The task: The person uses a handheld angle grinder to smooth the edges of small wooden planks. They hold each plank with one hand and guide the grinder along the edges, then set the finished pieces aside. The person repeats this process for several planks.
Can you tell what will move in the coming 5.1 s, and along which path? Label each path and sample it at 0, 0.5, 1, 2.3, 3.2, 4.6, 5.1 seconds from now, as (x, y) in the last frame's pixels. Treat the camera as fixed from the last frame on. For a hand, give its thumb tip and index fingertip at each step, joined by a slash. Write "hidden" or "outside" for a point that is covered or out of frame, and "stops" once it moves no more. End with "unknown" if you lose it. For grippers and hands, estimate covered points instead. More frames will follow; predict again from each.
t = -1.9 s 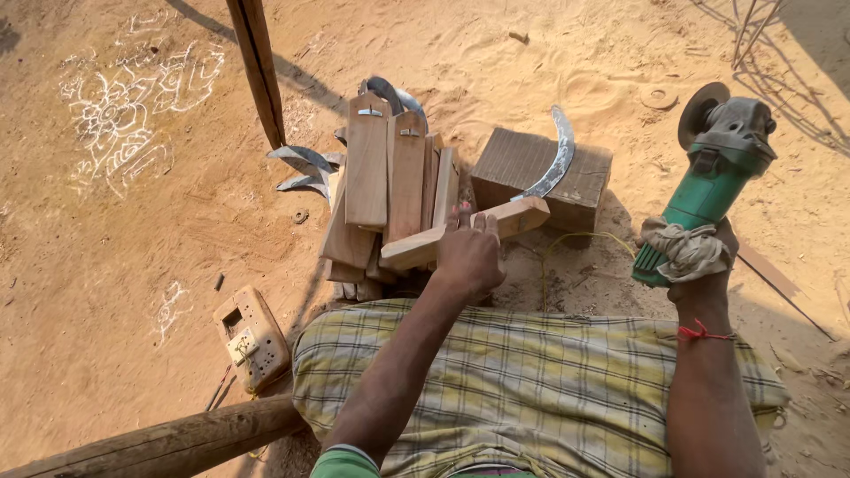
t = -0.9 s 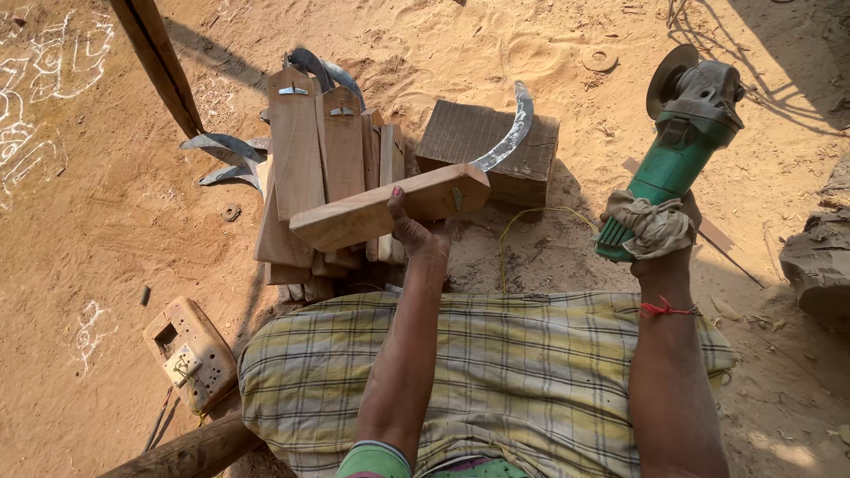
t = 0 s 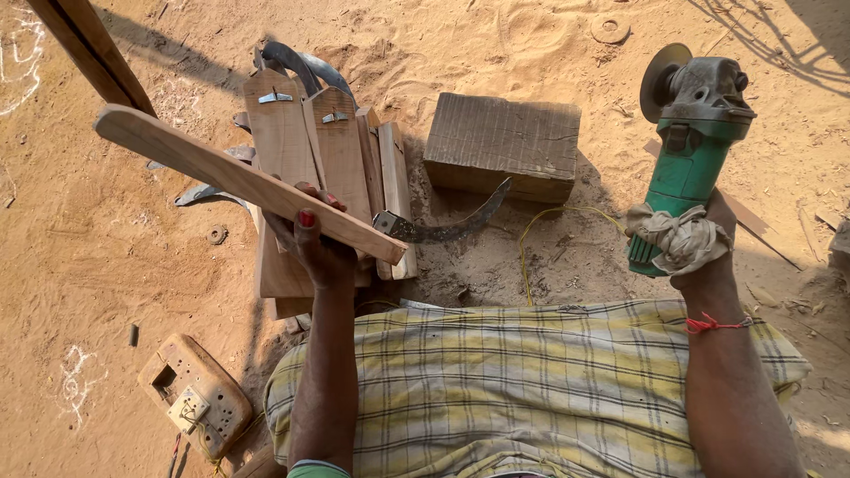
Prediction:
green angle grinder: (688, 162) (610, 177) (591, 173) (582, 197) (581, 191) (573, 188) (572, 183)
wooden plank with curved blade: (252, 186) (292, 185) (302, 178) (330, 169) (300, 168) (304, 176) (304, 176)
left hand: (312, 213)/(283, 186) (342, 197)/(306, 198) (343, 192)/(307, 200) (351, 167)/(324, 170) (337, 175)/(310, 180) (336, 185)/(304, 189) (339, 183)/(304, 192)
right hand: (702, 184)/(666, 193) (597, 245)/(629, 210) (591, 230)/(617, 189) (581, 248)/(601, 217) (575, 248)/(602, 217) (581, 239)/(601, 203) (575, 235)/(600, 198)

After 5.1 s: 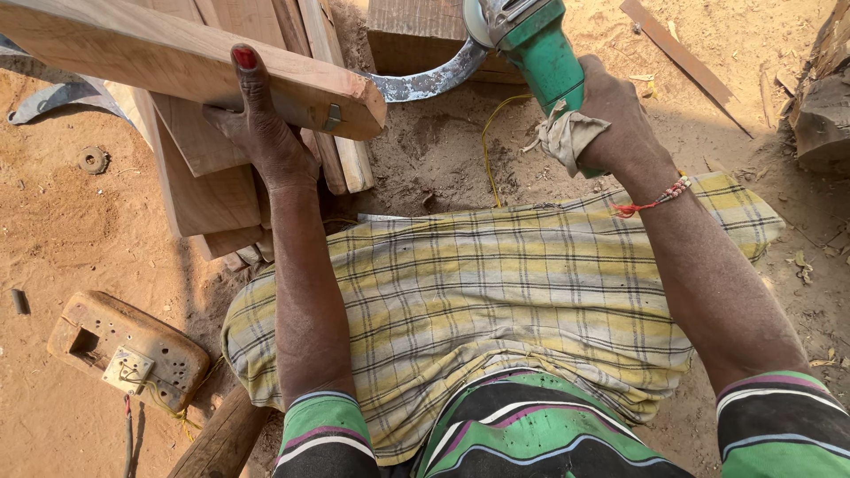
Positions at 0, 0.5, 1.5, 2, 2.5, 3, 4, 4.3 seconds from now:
green angle grinder: (542, 56) (530, 111) (472, 106) (545, 65) (473, 97) (521, 80) (475, 98) (502, 82)
wooden plank with curved blade: (199, 64) (200, 58) (232, 62) (233, 60) (228, 59) (211, 64) stops
left hand: (254, 71)/(205, 90) (264, 64)/(214, 79) (279, 63)/(233, 69) (281, 63)/(236, 73) (281, 65)/(232, 75) (272, 72)/(221, 79) (276, 74)/(232, 78) (273, 76)/(229, 81)
right hand: (545, 120)/(572, 73) (537, 186)/(555, 129) (485, 170)/(507, 127) (535, 136)/(561, 99) (482, 170)/(509, 129) (521, 144)/(546, 117) (486, 161)/(510, 138) (507, 139)/(529, 119)

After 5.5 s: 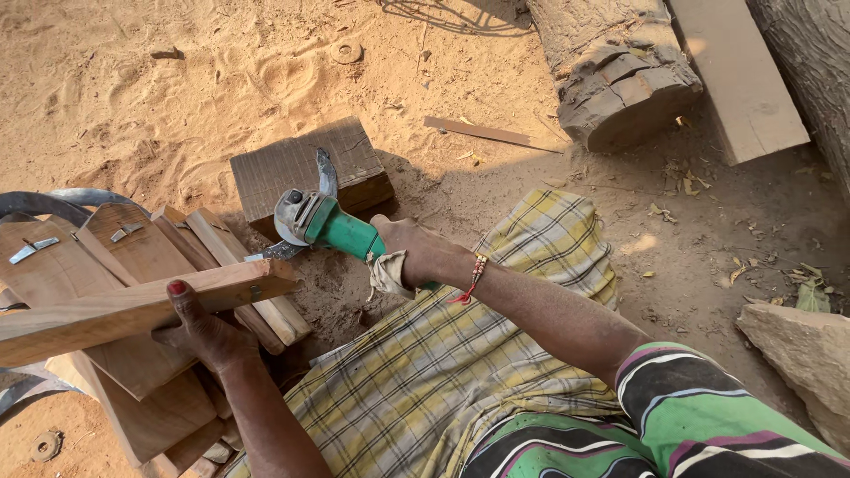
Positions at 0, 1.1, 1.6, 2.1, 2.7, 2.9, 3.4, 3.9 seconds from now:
green angle grinder: (340, 230) (384, 211) (367, 231) (340, 241) (347, 237) (367, 214) (388, 179) (358, 238)
wooden plank with curved blade: (133, 311) (182, 296) (149, 309) (131, 321) (125, 324) (126, 323) (127, 324) (136, 323)
left hand: (180, 288)/(152, 308) (212, 279)/(167, 310) (206, 291)/(161, 324) (194, 302)/(151, 332) (192, 303)/(148, 329) (191, 301)/(151, 328) (193, 306)/(151, 337) (193, 305)/(153, 330)
right hand: (377, 266)/(389, 242) (408, 258)/(412, 223) (393, 277)/(398, 240) (372, 280)/(380, 249) (380, 280)/(389, 248) (397, 249)/(404, 220) (409, 207)/(414, 193) (392, 275)/(398, 241)

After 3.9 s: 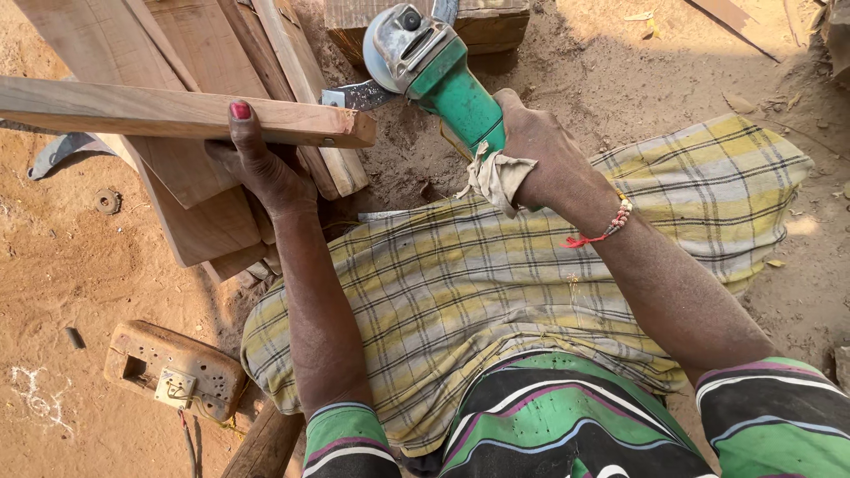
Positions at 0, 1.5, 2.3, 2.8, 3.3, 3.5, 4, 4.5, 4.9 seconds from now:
green angle grinder: (454, 93) (499, 32) (509, 90) (525, 59) (527, 13) (517, 5) (495, 84) (491, 91) (519, 28)
wooden plank with curved blade: (186, 113) (190, 116) (225, 104) (203, 105) (190, 111) (193, 110) (205, 117) stops
left hand: (248, 116)/(205, 122) (253, 117)/(209, 126) (269, 107)/(218, 111) (261, 104)/(212, 118) (252, 109)/(211, 124) (255, 109)/(213, 125) (274, 119)/(221, 135) (285, 121)/(221, 125) (279, 125)/(220, 117)
right hand: (479, 156)/(500, 114) (519, 78)/(534, 30) (518, 152)/(540, 105) (540, 120)/(564, 76) (539, 65)/(563, 22) (534, 53)/(559, 6) (506, 150)/(524, 104) (504, 160)/(525, 113) (538, 89)/(553, 44)

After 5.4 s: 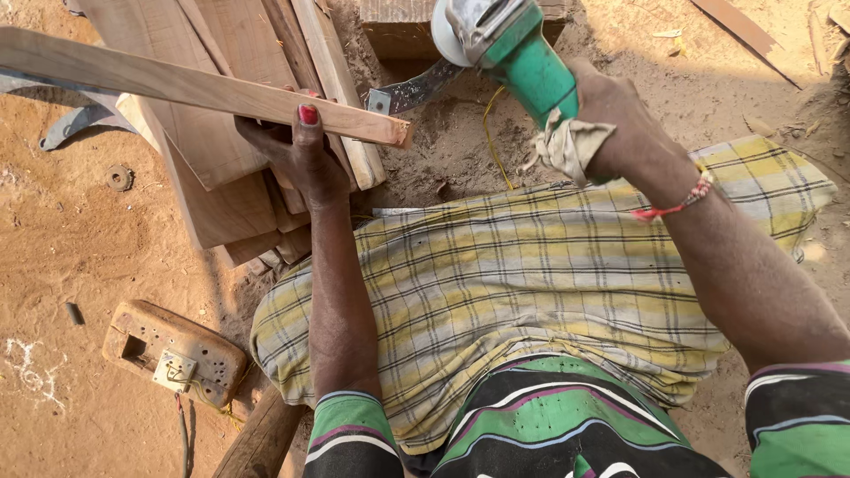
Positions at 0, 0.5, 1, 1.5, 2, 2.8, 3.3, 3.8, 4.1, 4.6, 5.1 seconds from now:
green angle grinder: (529, 69) (556, 63) (590, 22) (552, 71) (539, 83) (544, 107) (554, 67) (544, 64) (621, 20) (542, 6) (485, 144)
wooden plank with curved blade: (212, 90) (212, 87) (223, 107) (517, 258) (519, 263) (517, 274) (512, 277) (514, 283) (508, 288) (186, 163) (215, 155)
left hand: (311, 110)/(236, 98) (316, 105)/(231, 93) (347, 117)/(236, 95) (513, 236)/(527, 250) (519, 247)/(533, 263) (520, 256)/(524, 270) (520, 255)/(520, 271) (527, 265)/(521, 278) (512, 253)/(468, 246) (279, 153)/(188, 153) (298, 144)/(210, 140)
right hand: (548, 130)/(559, 76) (568, 129)/(590, 87) (622, 72)/(622, 48) (579, 141)/(583, 83) (569, 156)/(564, 87) (564, 165)/(568, 111) (567, 131)/(585, 96) (561, 129)/(585, 98) (610, 87)/(634, 57) (555, 71)/(576, 31) (497, 202)/(508, 157)

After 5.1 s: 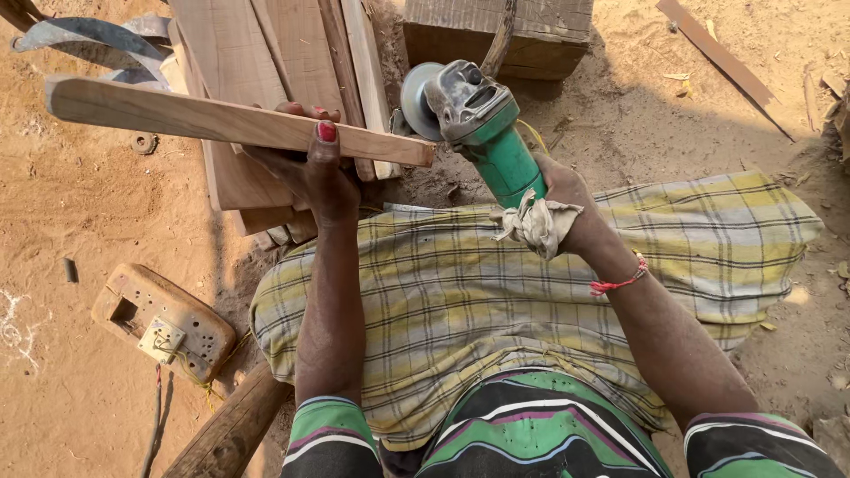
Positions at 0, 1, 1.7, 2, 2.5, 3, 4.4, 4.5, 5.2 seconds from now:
green angle grinder: (499, 154) (618, 80) (766, 53) (786, 26) (715, 115) (716, 110) (716, 93) (716, 92) (744, 96)
wooden plank with curved blade: (246, 125) (247, 84) outside outside outside outside (148, 143) (120, 180) (169, 135)
left hand: (327, 125)/(243, 112) (296, 88)/(134, 79) outside outside outside outside (101, 133)/(124, 87) (42, 171)/(64, 130) (106, 115)/(147, 133)
right hand: (504, 209)/(520, 169) (595, 137)/(615, 103) (792, 84)/(720, 86) (793, 74)/(731, 75) (710, 81)/(708, 78) (722, 82)/(718, 77) unknown

